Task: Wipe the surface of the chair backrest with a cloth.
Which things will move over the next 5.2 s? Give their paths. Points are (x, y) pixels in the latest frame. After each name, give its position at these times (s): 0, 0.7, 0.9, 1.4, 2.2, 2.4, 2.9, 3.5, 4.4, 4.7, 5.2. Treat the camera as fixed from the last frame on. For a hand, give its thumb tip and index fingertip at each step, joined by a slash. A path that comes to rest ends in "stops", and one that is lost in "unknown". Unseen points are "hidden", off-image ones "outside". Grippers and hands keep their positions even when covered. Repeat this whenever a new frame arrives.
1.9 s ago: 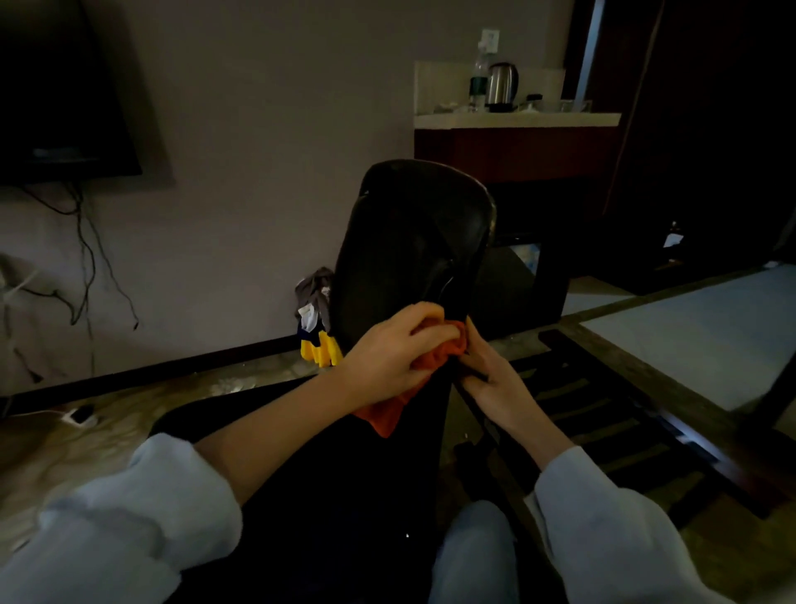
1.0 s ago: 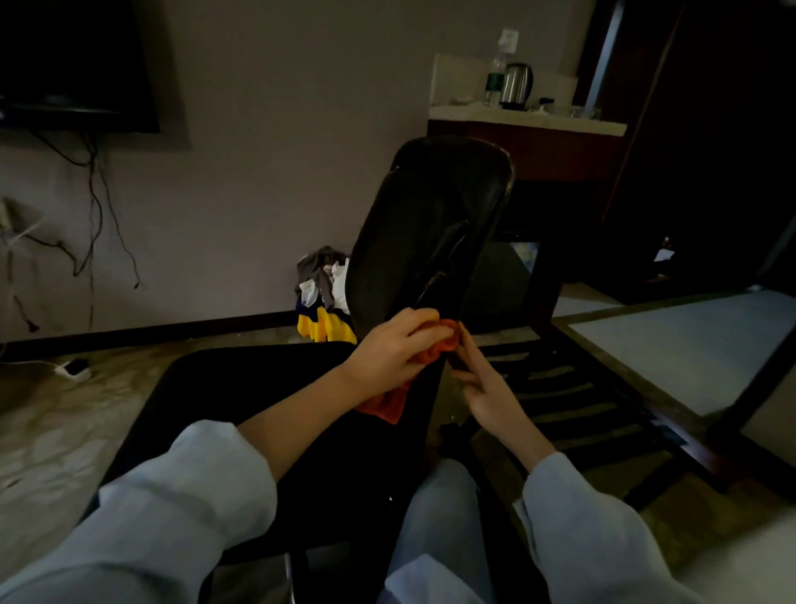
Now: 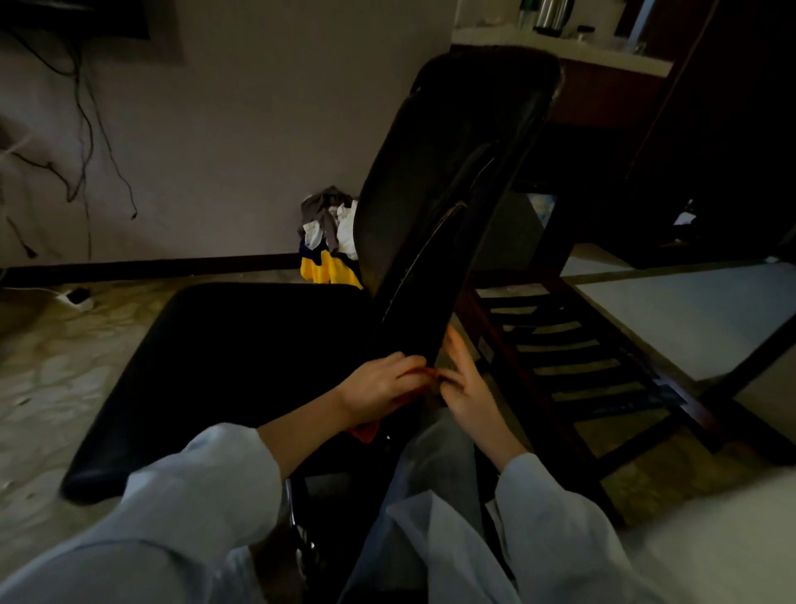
red cloth: (398, 399) (422, 339) (442, 288) (484, 201) (478, 71) (483, 62) (462, 89) (443, 96) (440, 91) (452, 76) (424, 107)
black leather chair: (379, 311) (379, 311) (379, 311) (379, 311) (412, 257) (398, 267) (392, 257) (406, 261) (416, 273) (406, 276) (425, 272)
left hand: (418, 386)/(434, 371) (449, 308)/(465, 279) (485, 249)/(508, 220) (549, 138)/(563, 108) (531, 31)/(522, 50) (544, 29)/(534, 47) (503, 41)/(492, 62) (469, 42)/(460, 53) (469, 53)/(462, 56) (497, 54)/(497, 52) (438, 60)/(431, 63)
right hand: (442, 384)/(445, 330) (451, 335)/(464, 274) (479, 274)/(507, 211) (526, 182)/(570, 107) (526, 69)/(553, 33) (539, 81)/(538, 69) (535, 88)/(530, 64) (540, 82)/(531, 56) (498, 70)/(500, 63) (499, 78)/(496, 59) (481, 58)/(484, 51)

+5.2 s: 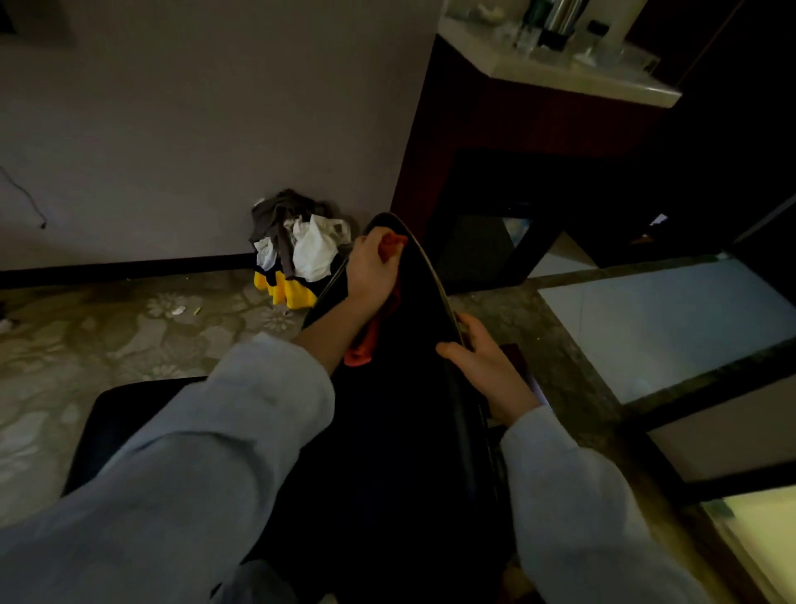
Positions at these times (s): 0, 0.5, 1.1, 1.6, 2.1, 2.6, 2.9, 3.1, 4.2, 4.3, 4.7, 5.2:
red cloth: (376, 301) (382, 318) (364, 266) (368, 279) (392, 372) (384, 350) (405, 350) (408, 378) (414, 342) (408, 365) (395, 357) (407, 415)
black leather chair: (373, 417) (358, 408) (365, 372) (361, 374) (352, 414) (363, 425) (372, 432) (371, 439) (374, 439) (372, 445) (375, 444) (361, 463)
left hand: (396, 246)/(389, 237) (415, 277)/(415, 263) (393, 235)/(392, 228) (390, 236)/(389, 228) (444, 362)/(448, 339) (416, 297)/(416, 284) (450, 320)/(450, 306) (457, 353)/(459, 335) (456, 325)/(462, 321) (459, 341)/(466, 336) (443, 316)/(453, 304) (462, 386)/(478, 382)
right hand: (436, 342)/(443, 310) (416, 297)/(412, 272) (411, 275)/(413, 247) (414, 291)/(421, 260) (449, 370)/(457, 336) (446, 396)/(466, 358) (451, 394)/(468, 361) (452, 397)/(469, 365) (454, 404)/(474, 368) (454, 405)/(472, 369) (465, 439)/(478, 400) (458, 451)/(473, 417)

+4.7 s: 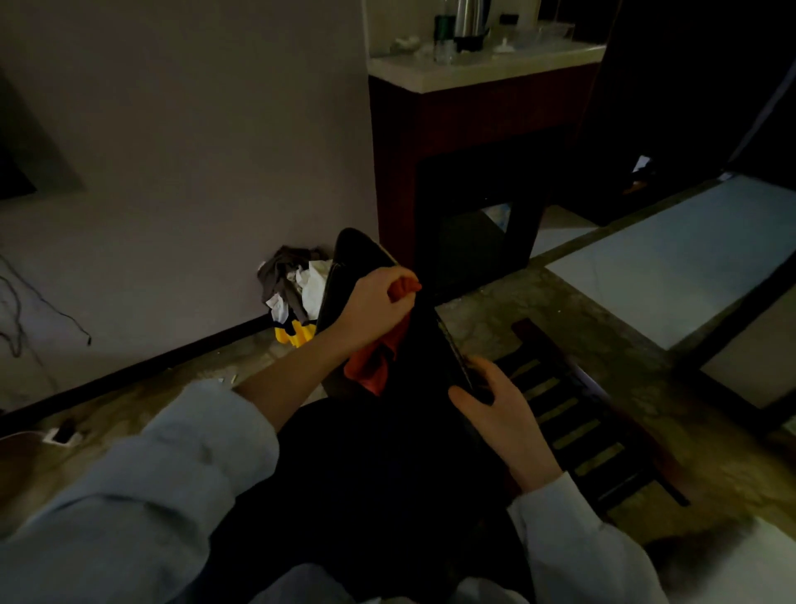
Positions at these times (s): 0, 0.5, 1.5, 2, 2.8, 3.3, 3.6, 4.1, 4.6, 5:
red cloth: (382, 339) (398, 379) (405, 361) (408, 382) (434, 416) (430, 470) (470, 494) (468, 502) (443, 493) (399, 369)
black leather chair: (386, 417) (379, 439) (383, 445) (374, 451) (378, 482) (377, 505) (375, 498) (368, 499) (367, 498) (370, 453)
left hand: (411, 293)/(417, 281) (437, 341)/(450, 334) (432, 327)/(441, 319) (445, 338)/(456, 330) (473, 386)/(481, 373) (489, 431)/(502, 419) (508, 489)/(520, 472) (501, 519)/(525, 501) (488, 484)/(515, 467) (437, 328)/(447, 316)
right hand: (447, 381)/(454, 349) (446, 394)/(455, 365) (456, 426)/(468, 387) (459, 451)/(479, 406) (458, 498)/(482, 457) (455, 519)/(484, 477) (458, 527)/(484, 482) (448, 548)/(470, 500) (489, 501)/(494, 476) (442, 382)/(443, 343)

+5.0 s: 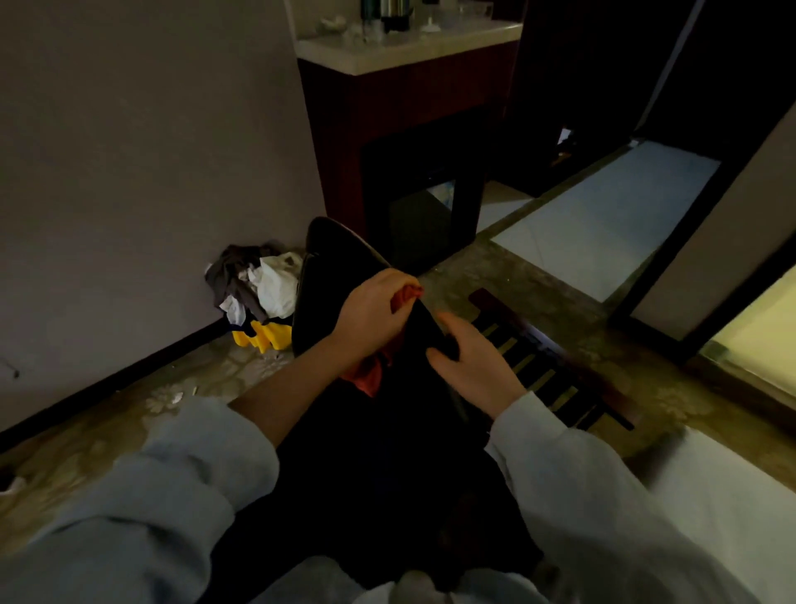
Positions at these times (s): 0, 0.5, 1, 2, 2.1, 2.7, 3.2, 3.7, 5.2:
red cloth: (381, 339) (380, 326) (353, 294) (363, 313) (362, 311) (358, 271) (381, 300) (363, 296) (359, 280)
black leather chair: (367, 417) (365, 386) (366, 370) (368, 378) (370, 379) (370, 373) (376, 371) (371, 378) (366, 365)
left hand: (411, 296)/(418, 284) (403, 291)/(405, 283) (364, 246)/(364, 240) (378, 270)/(376, 256) (377, 272)/(363, 256) (386, 249)/(386, 241) (410, 286)/(416, 274) (392, 268)/(386, 258) (379, 251)/(380, 243)
right hand: (423, 342)/(419, 308) (396, 314)/(394, 277) (388, 304)/(380, 270) (394, 323)/(388, 281) (399, 323)/(390, 292) (394, 332)/(395, 301) (396, 322)/(408, 296) (398, 286)/(398, 268) (381, 288)/(386, 265)

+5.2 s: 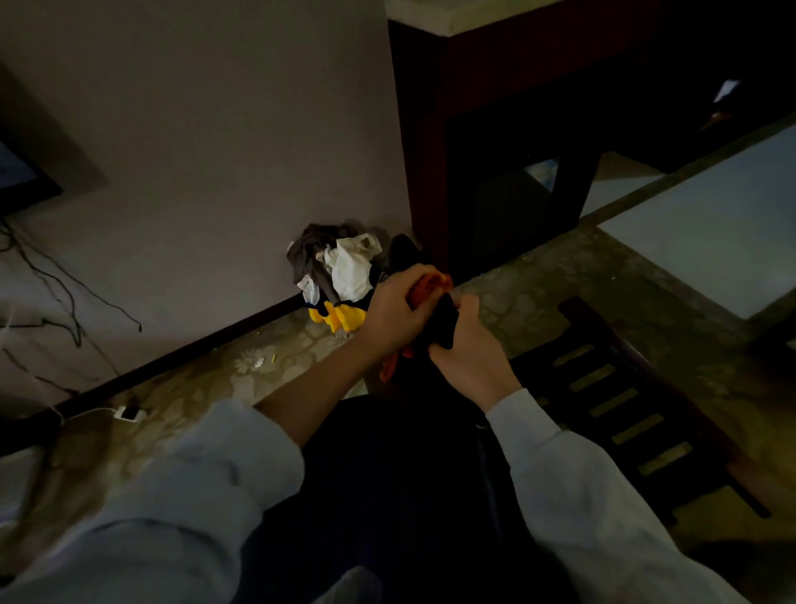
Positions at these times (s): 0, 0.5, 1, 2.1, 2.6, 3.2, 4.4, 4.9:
red cloth: (410, 321) (395, 298) (382, 268) (355, 349) (358, 313) (356, 331) (354, 343) (355, 338)
black leather chair: (404, 436) (392, 395) (394, 376) (378, 413) (385, 411) (387, 415) (383, 402) (384, 403)
left hand: (438, 288)/(441, 276) (416, 267)/(423, 258) (404, 231)/(404, 228) (360, 307)/(366, 311) (373, 267)/(378, 267) (374, 287)/(374, 281) (368, 300)/(363, 295) (367, 300)/(366, 297)
right hand: (434, 339)/(445, 307) (412, 278)/(430, 236) (411, 282)/(414, 254) (387, 314)/(380, 286) (409, 320)/(403, 289) (398, 315)/(394, 284) (385, 323)/(398, 309) (374, 324)/(364, 303)

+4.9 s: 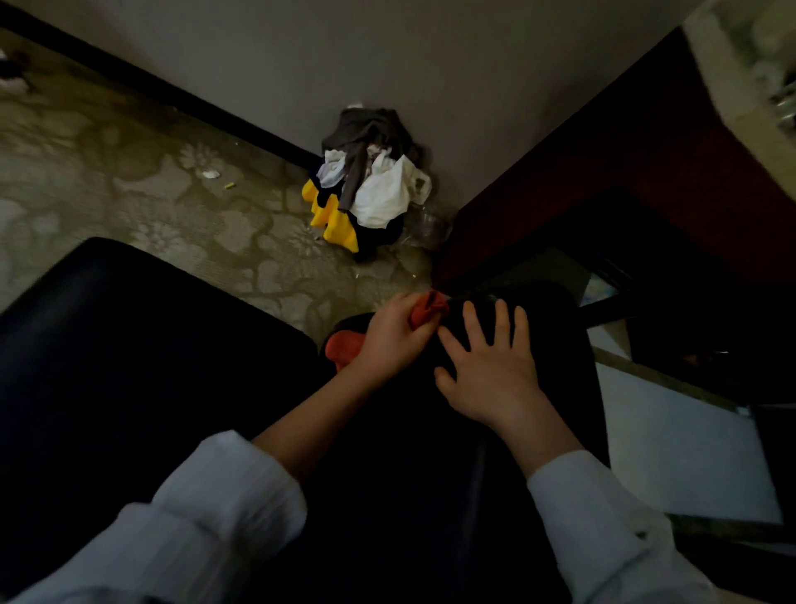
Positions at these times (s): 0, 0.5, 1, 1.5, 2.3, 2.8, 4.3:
red cloth: (386, 333) (361, 342) (371, 320) (360, 309) (358, 346) (320, 350) (354, 252)
black leather chair: (361, 455) (361, 465) (361, 449) (345, 395) (326, 425) (325, 412) (321, 350)
left hand: (440, 313)/(440, 304) (415, 321)/(405, 327) (422, 296)/(415, 306) (413, 291)/(409, 292) (412, 334)/(414, 328) (353, 332)/(355, 335) (405, 216)/(406, 224)
right hand: (432, 358)/(436, 313) (424, 377)/(424, 328) (420, 367)/(424, 314) (408, 335)/(412, 301) (416, 376)/(433, 365) (401, 393)/(418, 341) (406, 297)/(413, 263)

